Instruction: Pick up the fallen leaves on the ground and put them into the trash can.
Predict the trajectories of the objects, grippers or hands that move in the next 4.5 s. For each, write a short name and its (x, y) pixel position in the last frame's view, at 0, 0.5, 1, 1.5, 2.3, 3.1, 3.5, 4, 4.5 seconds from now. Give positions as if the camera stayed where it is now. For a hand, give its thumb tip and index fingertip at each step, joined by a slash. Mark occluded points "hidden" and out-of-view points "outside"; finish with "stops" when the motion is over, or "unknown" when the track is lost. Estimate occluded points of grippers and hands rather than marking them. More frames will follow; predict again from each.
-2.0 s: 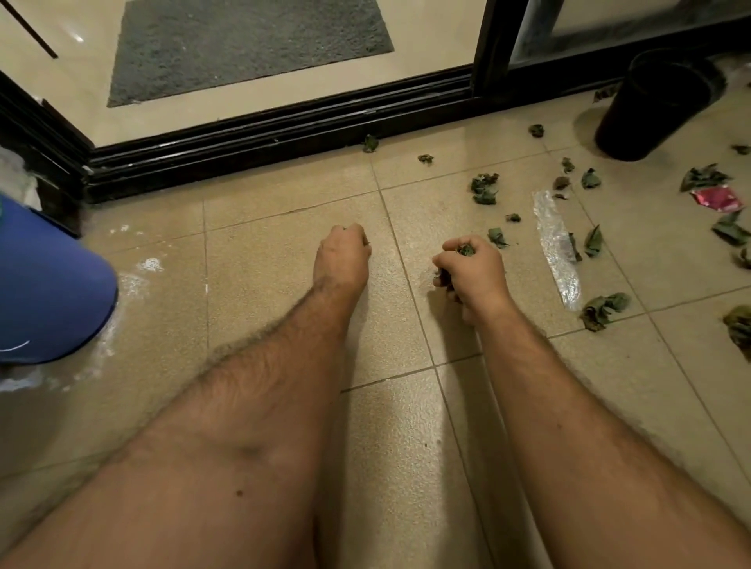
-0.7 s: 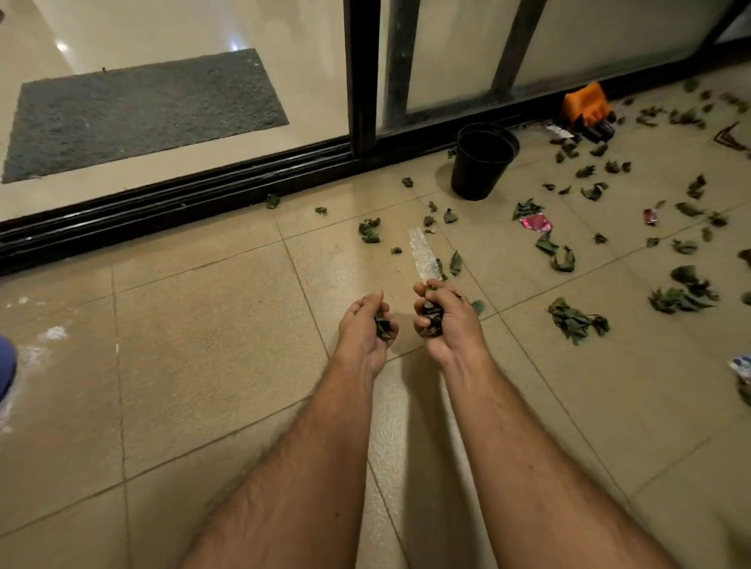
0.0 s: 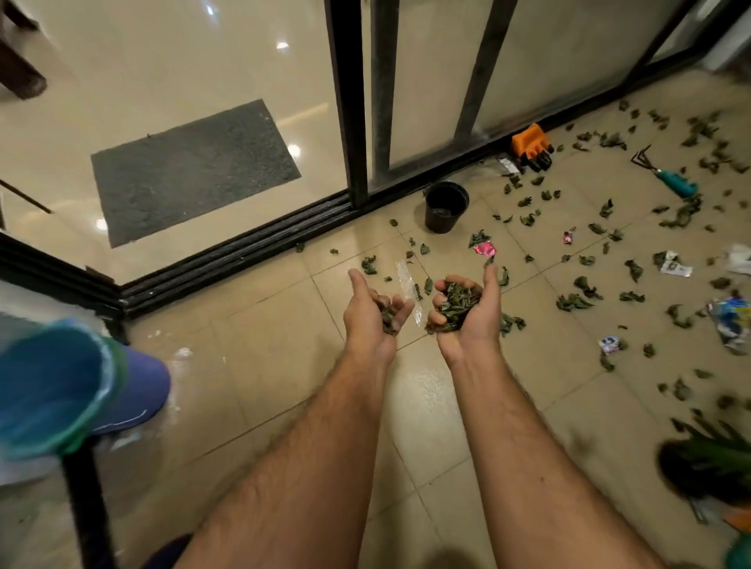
small handful of green leaves: (387, 316) (351, 330) hidden hidden outside outside outside hidden hidden
handful of green leaves: (456, 304) (663, 292) hidden hidden outside (81, 377) (71, 379) stops

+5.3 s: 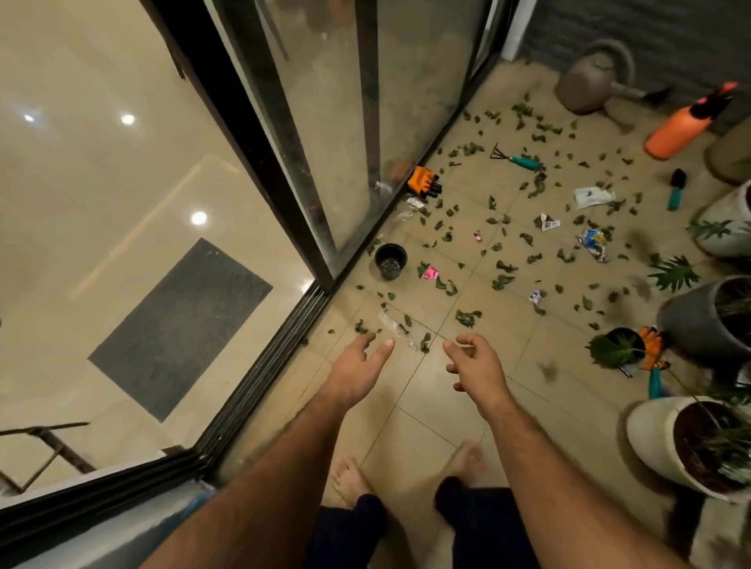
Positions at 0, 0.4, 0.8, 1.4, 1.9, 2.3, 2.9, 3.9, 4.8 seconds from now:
bunch of crumpled green leaves: (426, 341) (426, 341) (426, 341) (426, 348) (395, 319) (368, 326) (380, 331) hidden hidden
bunch of wilted green leaves: (407, 320) (407, 320) (407, 320) (407, 320) (407, 320) (407, 318) (412, 322) (401, 303) (399, 308)
left hand: (390, 338)/(374, 331) (399, 320)/(388, 316) (409, 329)/(406, 326) (427, 350)/(427, 340) (399, 319)/(399, 314) (372, 323)/(375, 323) (379, 331)/(378, 331) (364, 310)/(368, 310) (376, 300)/(375, 302)
right hand: (447, 339)/(454, 338) (428, 327)/(435, 325) (426, 329)/(431, 331) (436, 331)/(438, 334) (429, 322)/(426, 320) (404, 319)/(411, 317) (410, 324)/(406, 319) (394, 305)/(393, 301) (398, 303)/(398, 301)

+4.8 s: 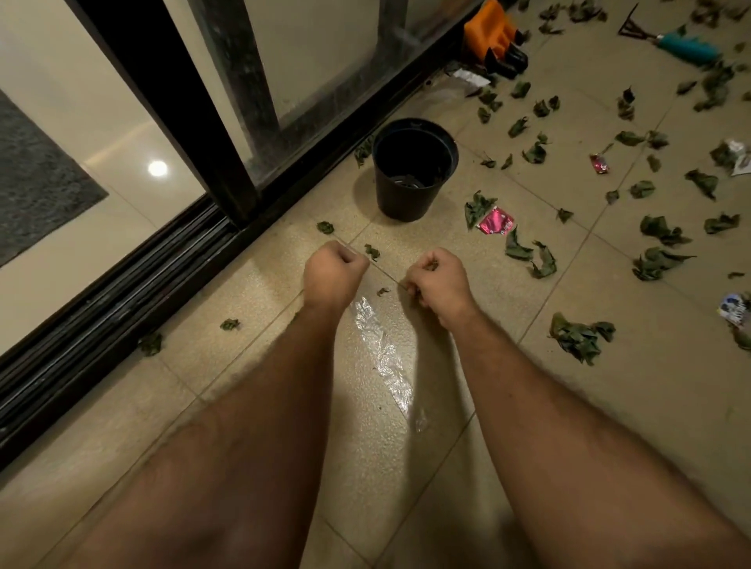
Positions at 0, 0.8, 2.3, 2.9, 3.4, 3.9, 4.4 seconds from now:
bunch of crumpled green leaves: hidden hidden (270, 327) (249, 324) (139, 360) (134, 353) (145, 350)
bunch of wilted green leaves: (414, 289) (376, 247) hidden (319, 331) (256, 305) (247, 305) (270, 290)
left hand: (360, 259)/(356, 263) (300, 247)/(299, 263) (304, 331)/(288, 306) (253, 321)/(245, 324) (147, 347)/(149, 339) (153, 332)/(139, 354) (165, 336)/(168, 344)
right hand: (414, 277)/(416, 271) (371, 248)/(371, 245) (332, 286)/(333, 294) (294, 347)/(313, 335) (240, 318)/(239, 307) (232, 319)/(235, 320) (243, 293)/(244, 297)

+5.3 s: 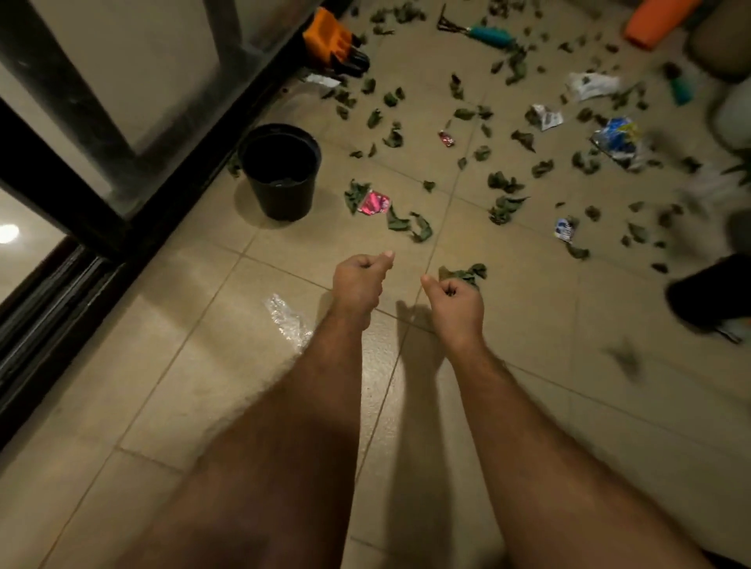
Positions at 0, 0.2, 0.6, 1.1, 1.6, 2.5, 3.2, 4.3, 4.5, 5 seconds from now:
bunch of crumpled green leaves: hidden hidden hidden hidden hidden hidden (457, 295) (382, 221) (406, 227) (416, 240)
bunch of wilted green leaves: (451, 290) (465, 295) (491, 304) hidden hidden (507, 263) (512, 274) (426, 226) (438, 233) (470, 245)
left hand: (390, 251)/(390, 269) (435, 244)/(440, 275) (411, 252)/(418, 270) (470, 248)/(460, 291) (462, 280)/(440, 272) (442, 272)/(440, 277) (468, 296)/(458, 295) (397, 211)/(378, 201) (414, 217)/(390, 210) (408, 228)/(407, 233)
right hand: (425, 276)/(434, 301) (468, 294)/(483, 321) (469, 296)/(467, 303) (488, 275)/(482, 278) (499, 256)/(488, 239) (484, 267)/(492, 265) (503, 262)/(512, 258) (412, 238)/(425, 220) (431, 233)/(439, 238) (462, 234)/(478, 237)

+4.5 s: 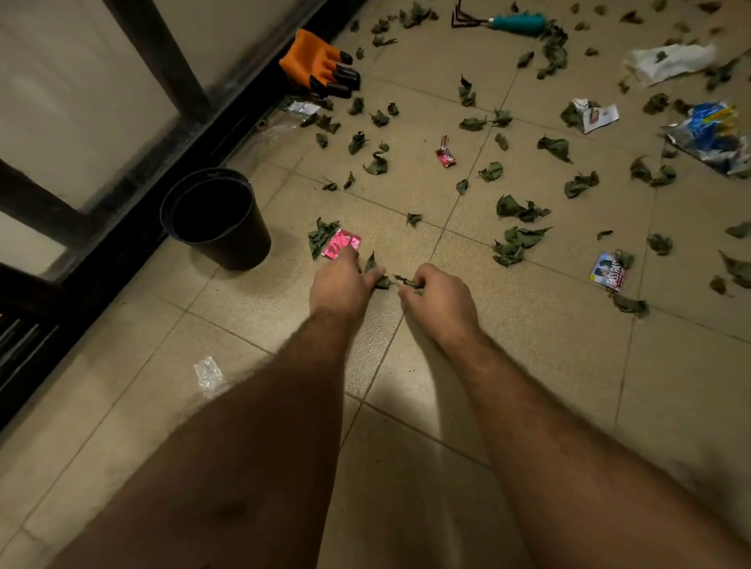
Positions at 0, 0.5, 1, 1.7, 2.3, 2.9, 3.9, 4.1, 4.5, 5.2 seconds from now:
bunch of crumpled green leaves: (373, 275) (380, 293) (382, 315) (302, 261) (317, 229) (316, 237) (411, 197) outside hidden hidden
bunch of wilted green leaves: (413, 283) (452, 301) (483, 299) (419, 230) (406, 245) (408, 254) (645, 190) hidden hidden hidden
left hand: (381, 263)/(355, 254) (372, 278)/(369, 285) (385, 291)/(387, 291) (305, 254)/(299, 243) (317, 242)/(310, 234) (313, 239)/(308, 211) (424, 151)/(436, 137) unknown
right hand: (403, 282)/(414, 288) (442, 285)/(457, 292) (467, 260)/(472, 271) (418, 239)/(417, 204) (400, 252)/(396, 250) (387, 260)/(388, 258) (679, 123)/(584, 156) unknown

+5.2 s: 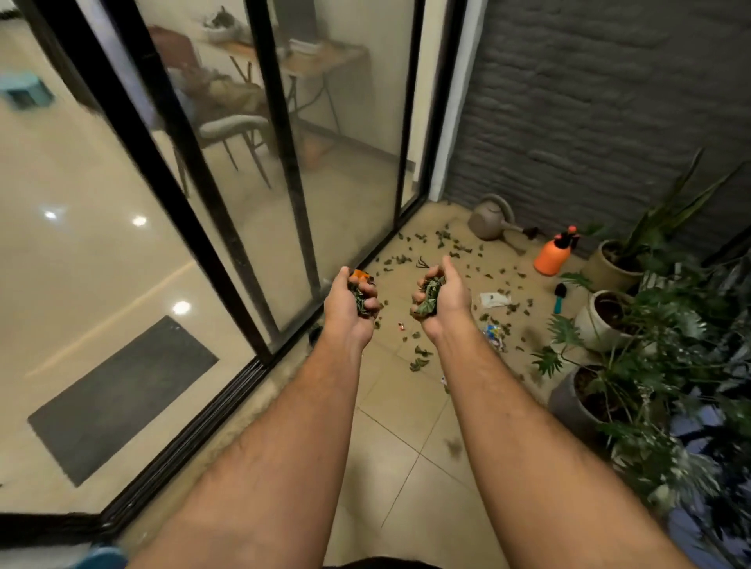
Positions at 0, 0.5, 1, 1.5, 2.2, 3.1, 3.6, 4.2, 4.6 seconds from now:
bunch of crumpled green leaves: (361, 300) (229, 312) (85, 461) outside outside outside outside outside hidden
bunch of wilted green leaves: (429, 297) (292, 275) (137, 383) outside (75, 565) outside outside outside hidden
left hand: (349, 269)/(356, 282) (187, 285)/(204, 297) (3, 479)/(42, 457) outside outside outside outside (110, 463)/(139, 468) (326, 396)/(326, 393)
right hand: (442, 257)/(430, 277) (272, 242)/(268, 258) (83, 362)/(94, 382) outside outside (84, 557)/outside (78, 538)/(95, 551) (213, 432)/(216, 445) (374, 402)/(382, 411)

